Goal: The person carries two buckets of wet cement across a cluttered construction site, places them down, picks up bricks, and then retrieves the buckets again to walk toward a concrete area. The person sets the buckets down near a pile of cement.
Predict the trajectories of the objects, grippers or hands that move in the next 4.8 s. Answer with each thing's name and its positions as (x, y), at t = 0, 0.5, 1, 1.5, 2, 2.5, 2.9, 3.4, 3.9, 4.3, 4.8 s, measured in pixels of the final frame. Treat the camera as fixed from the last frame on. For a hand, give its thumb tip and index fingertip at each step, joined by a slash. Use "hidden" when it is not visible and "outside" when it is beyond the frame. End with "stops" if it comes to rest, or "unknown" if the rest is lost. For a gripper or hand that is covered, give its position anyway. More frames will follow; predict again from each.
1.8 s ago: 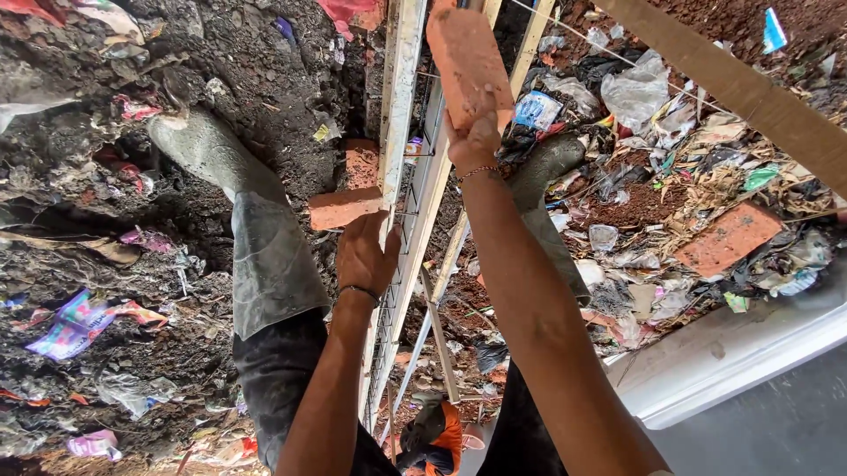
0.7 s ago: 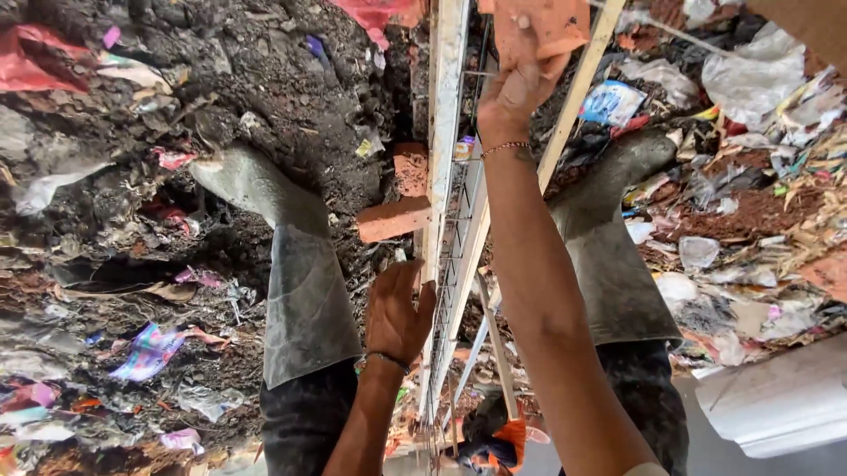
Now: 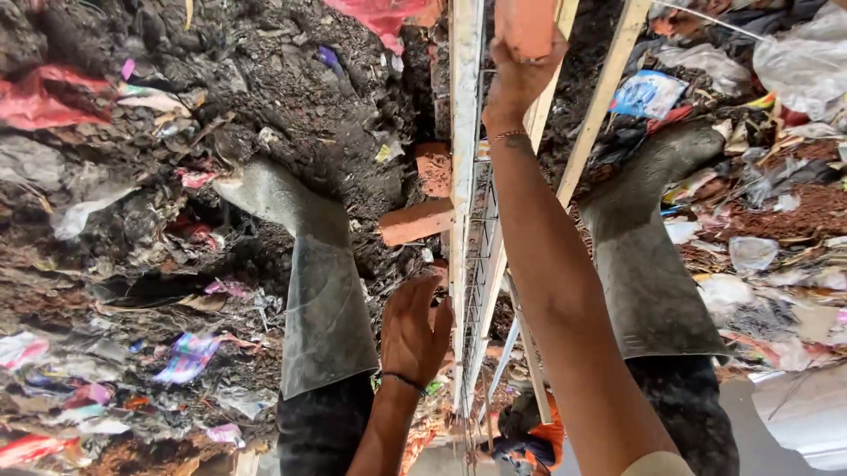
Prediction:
red clay brick: (527, 24) (514, 3) (514, 23) (522, 17) outside stops
left hand: (444, 300)/(436, 278) (444, 299)/(436, 275) (457, 298)/(448, 281) (457, 294)/(450, 276) (469, 283)/(461, 265) (470, 274)/(460, 252) (454, 277)/(444, 253) (581, 459)/(578, 428) unknown
right hand: (500, 39)/(546, 23) (485, 13)/outside (519, 2)/outside (537, 8)/outside (515, 152)/(525, 138) (500, 173)/(502, 155) (672, 414)/(685, 382) (634, 456)/(697, 416) (807, 429)/(799, 384) unknown

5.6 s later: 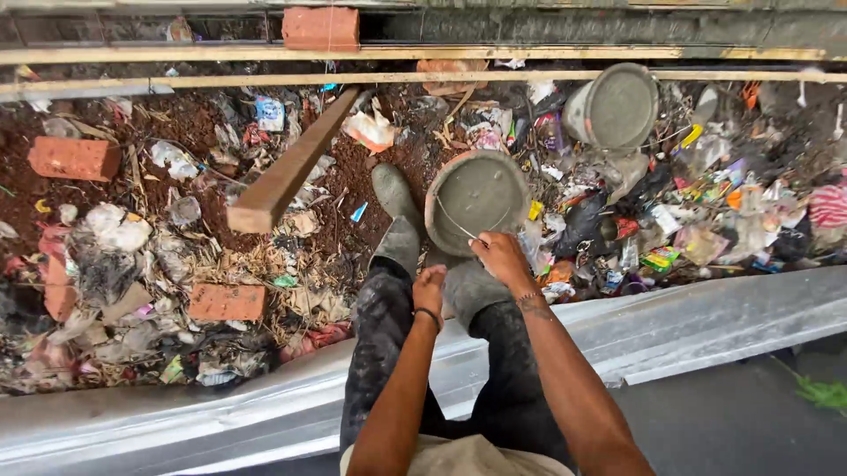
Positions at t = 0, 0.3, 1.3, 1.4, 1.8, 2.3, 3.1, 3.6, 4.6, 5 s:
cement-stained orange bucket: (478, 202) (482, 173) (451, 111) (445, 105) (422, 91) (419, 88) (453, 63) (494, 29) (362, 193) (378, 134)
left hand: (443, 267)/(443, 264) (432, 222)/(433, 217) (446, 163)/(440, 173) (442, 154)/(434, 163) (426, 128)/(415, 141) (405, 124)/(403, 125) (395, 105)/(407, 101) (427, 68)/(422, 76) (370, 240)/(359, 242) (362, 342)/(340, 351)
right hand: (472, 241)/(483, 248) (475, 221)/(493, 229) (446, 121)/(454, 122) (443, 109)/(449, 112) (420, 84)/(431, 85) (433, 112)/(425, 94) (448, 0)/(456, 3) outside (576, 169)/(603, 147) (663, 129)/(658, 142)

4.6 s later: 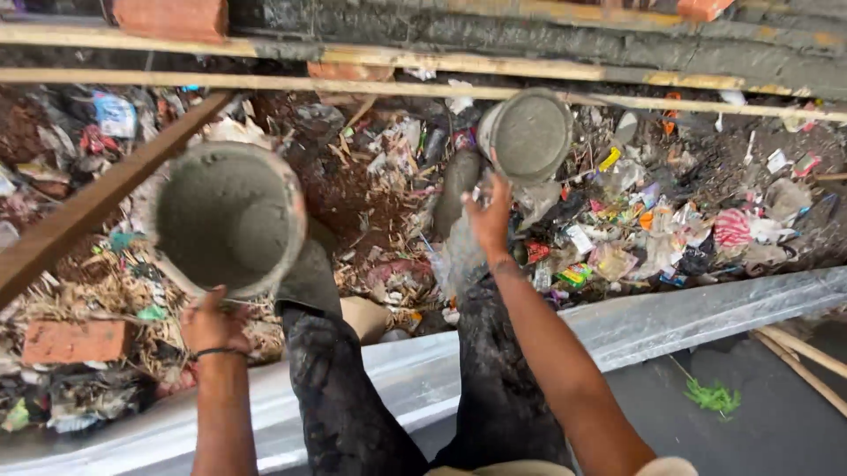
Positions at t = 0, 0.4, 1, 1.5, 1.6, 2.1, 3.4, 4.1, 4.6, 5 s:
cement-stained orange bucket: (228, 221) (240, 149) (240, 149) (240, 149) (240, 149) (240, 149) (240, 149) (240, 149) (240, 149) (244, 165)
cement-stained white bucket: (527, 135) (527, 135) (474, 149) (340, 111) (323, 106) (292, 95) (317, 67) (421, 32) (429, 64) (436, 94)
left hand: (221, 294)/(209, 296) (233, 395)/(208, 406) (412, 192)/(394, 175) (340, 178)/(342, 182) (326, 168)/(330, 174) (297, 140)/(306, 150) (273, 94)/(278, 99) (391, 50)/(369, 63) (398, 100)/(371, 79) (260, 207)/(237, 210)
right hand: (461, 199)/(489, 174) (561, 142)/(558, 154) (486, 200)/(495, 215) (339, 152)/(377, 156) (316, 138)/(356, 142) (281, 95)/(320, 100) (320, 30)/(340, 29) unknown

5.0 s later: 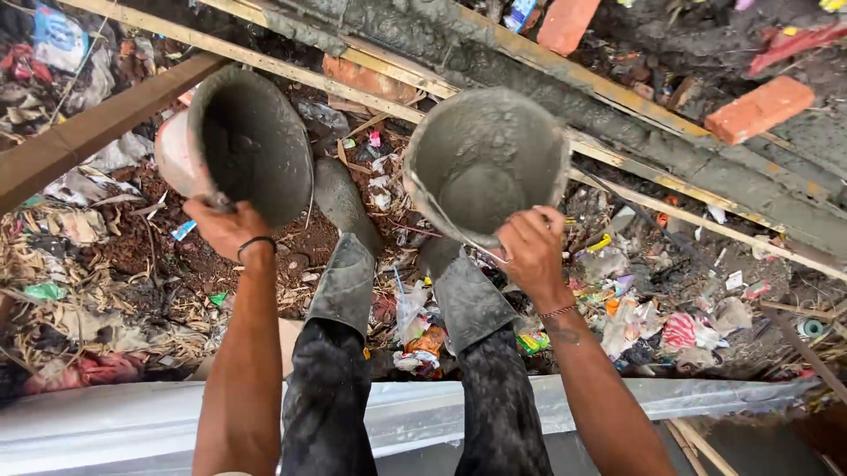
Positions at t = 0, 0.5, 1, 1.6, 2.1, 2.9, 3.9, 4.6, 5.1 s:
cement-stained orange bucket: (238, 148) (193, 338) outside outside outside outside hidden hidden hidden
cement-stained white bucket: (487, 167) (573, 329) (733, 362) (674, 409) hidden hidden hidden hidden hidden
left hand: (240, 205)/(211, 200) (183, 411)/(163, 407) outside outside outside outside unknown
right hand: (489, 240)/(506, 239) (577, 371)/(606, 369) (773, 397)/(817, 386) (714, 419)/(758, 416) unknown

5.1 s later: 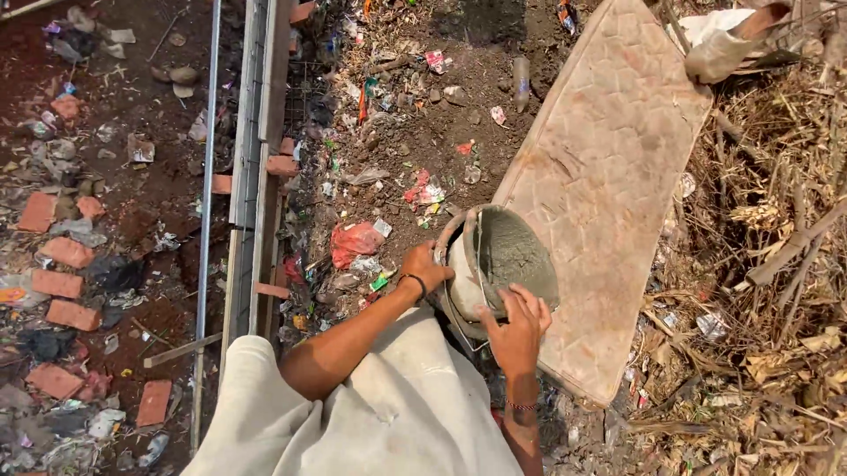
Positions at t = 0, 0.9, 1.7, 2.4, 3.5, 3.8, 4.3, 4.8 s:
cement-stained orange bucket: (453, 278) outside outside outside outside outside outside outside
cement-stained white bucket: (504, 262) (628, 21) outside outside outside outside outside outside
left hand: (450, 274)/(434, 251) outside outside outside outside outside outside outside
right hand: (490, 307)/(509, 295) (646, 48)/(639, 50) outside outside outside outside outside outside

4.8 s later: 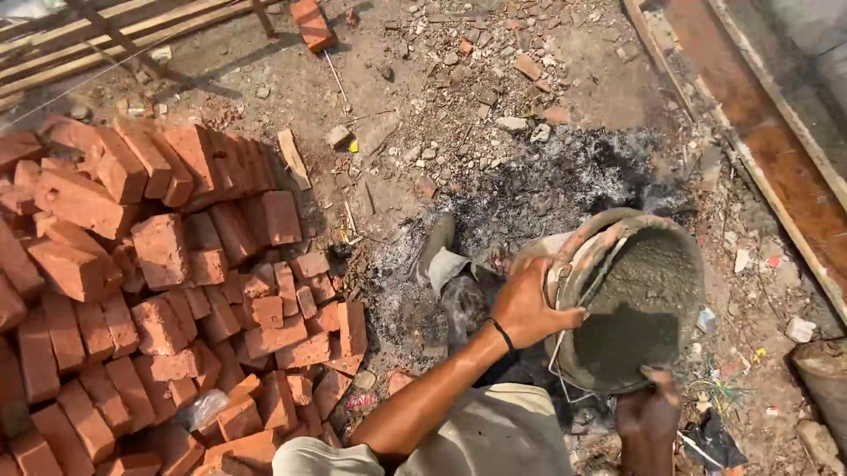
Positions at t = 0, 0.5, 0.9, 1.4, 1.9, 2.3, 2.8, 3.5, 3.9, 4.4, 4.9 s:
cement-stained orange bucket: (556, 271) outside outside outside outside outside outside outside outside outside outside
cement-stained white bucket: (627, 304) outside outside outside outside outside outside outside outside outside outside
left hand: (583, 312)/(553, 257) outside outside outside outside outside outside outside outside outside outside
right hand: (638, 367)/(642, 337) outside/(635, 2) outside outside outside outside outside outside outside outside outside

